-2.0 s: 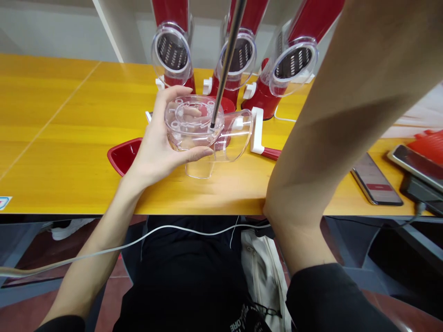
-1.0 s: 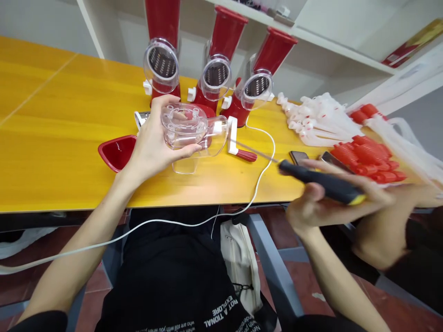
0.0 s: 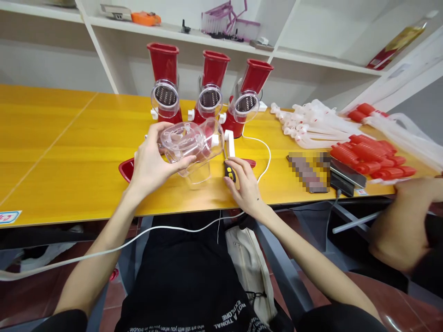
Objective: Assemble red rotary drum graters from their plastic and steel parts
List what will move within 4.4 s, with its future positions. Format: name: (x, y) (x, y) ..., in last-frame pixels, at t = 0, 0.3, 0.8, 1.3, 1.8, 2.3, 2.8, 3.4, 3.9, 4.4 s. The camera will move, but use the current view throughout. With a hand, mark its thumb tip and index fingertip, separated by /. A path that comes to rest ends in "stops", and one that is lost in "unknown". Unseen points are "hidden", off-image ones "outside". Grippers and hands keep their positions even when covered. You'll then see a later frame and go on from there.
clear plastic grater housing: (192, 149) (199, 137) (204, 161) (196, 173) (194, 172) (194, 171) (192, 175) stops
red plastic food pusher: (127, 170) (127, 170) (127, 170) (127, 170) (139, 170) (132, 138) (195, 129) (201, 127) (195, 134) (196, 134)
left hand: (197, 160)/(175, 127) (192, 150)/(172, 133) (206, 189)/(183, 159) (149, 192)/(132, 168) (152, 183)/(135, 157) (150, 158)/(126, 118) (207, 141)/(198, 113) (223, 137)/(207, 116) (200, 141)/(202, 123) (201, 142)/(217, 122)
right hand: (224, 178)/(225, 162) (213, 158)/(221, 142) (206, 143)/(213, 134) (191, 177)/(195, 142) (190, 178)/(189, 141) stops

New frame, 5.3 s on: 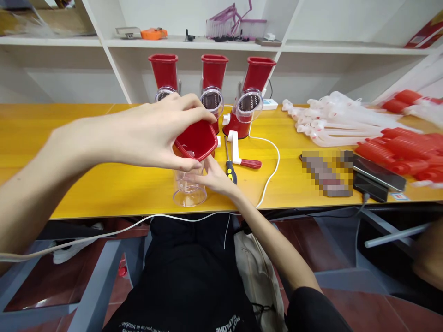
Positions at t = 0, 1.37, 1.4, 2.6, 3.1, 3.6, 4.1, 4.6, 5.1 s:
clear plastic grater housing: (190, 184) (189, 181) (189, 181) (190, 185) (190, 182) (180, 173) (174, 174) (175, 175) (185, 175)
red plastic food pusher: (195, 141) (193, 139) (193, 139) (189, 155) (186, 153) (177, 154) (178, 152) (182, 152) (196, 156)
left hand: (202, 167)/(216, 126) (217, 133)/(196, 125) (216, 133)/(196, 124) (201, 170)/(194, 146) (188, 175)/(176, 146) (183, 182)/(165, 157) (179, 183)/(163, 159) (188, 193)/(170, 164) (186, 194)/(185, 162)
right hand: (183, 177)/(184, 147) (182, 179)/(185, 144) (182, 179)/(185, 144) (183, 180)/(185, 145) (185, 173)/(189, 145) (172, 180)/(189, 138) (180, 174)/(178, 139) (186, 168)/(177, 137) (187, 185)/(200, 146)

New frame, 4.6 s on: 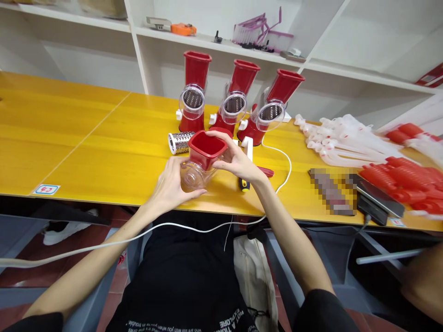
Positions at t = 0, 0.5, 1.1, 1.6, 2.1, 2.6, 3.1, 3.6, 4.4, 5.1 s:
clear plastic grater housing: (196, 172) (206, 173) (268, 130) (242, 131) (215, 140) (219, 135) (214, 148) (213, 142) (204, 142) (208, 144)
red plastic food pusher: (207, 149) (221, 155) (310, 104) (274, 102) (231, 107) (244, 96) (228, 106) (222, 105) (211, 105) (211, 101)
red round grater base: (223, 136) (223, 136) (219, 145) (210, 163) (205, 171) (204, 172) (206, 175) (209, 176) (203, 173) (205, 174)
left hand: (203, 190)/(190, 160) (203, 191)/(205, 160) (227, 154)/(222, 117) (215, 173)/(212, 129) (212, 176)/(203, 144) (216, 165)/(212, 139) (220, 172)/(205, 144) (225, 167)/(197, 149) (208, 170)/(203, 144) (218, 171)/(199, 149)
right hand: (211, 165)/(205, 134) (209, 182)/(225, 146) (292, 128)/(328, 97) (258, 132)/(289, 86) (218, 138)/(235, 91) (241, 135)/(245, 79) (239, 135)/(229, 85) (206, 122)/(233, 95) (216, 138)/(218, 100) (193, 116)/(221, 89)

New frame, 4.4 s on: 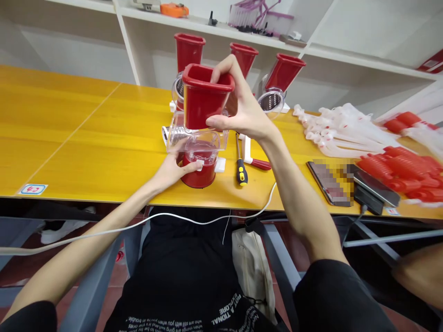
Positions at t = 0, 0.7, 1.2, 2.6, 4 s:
clear plastic grater housing: (198, 136) (203, 138) (206, 140) (204, 141) (199, 138)
left hand: (204, 165)/(198, 138) (214, 166)/(194, 143) (210, 167)/(198, 140) (208, 174)/(195, 143) (208, 172)/(187, 143)
right hand: (210, 130)/(212, 89) (184, 106)/(215, 76) (207, 126)/(215, 102) (200, 125)/(216, 93) (229, 174)/(232, 160)

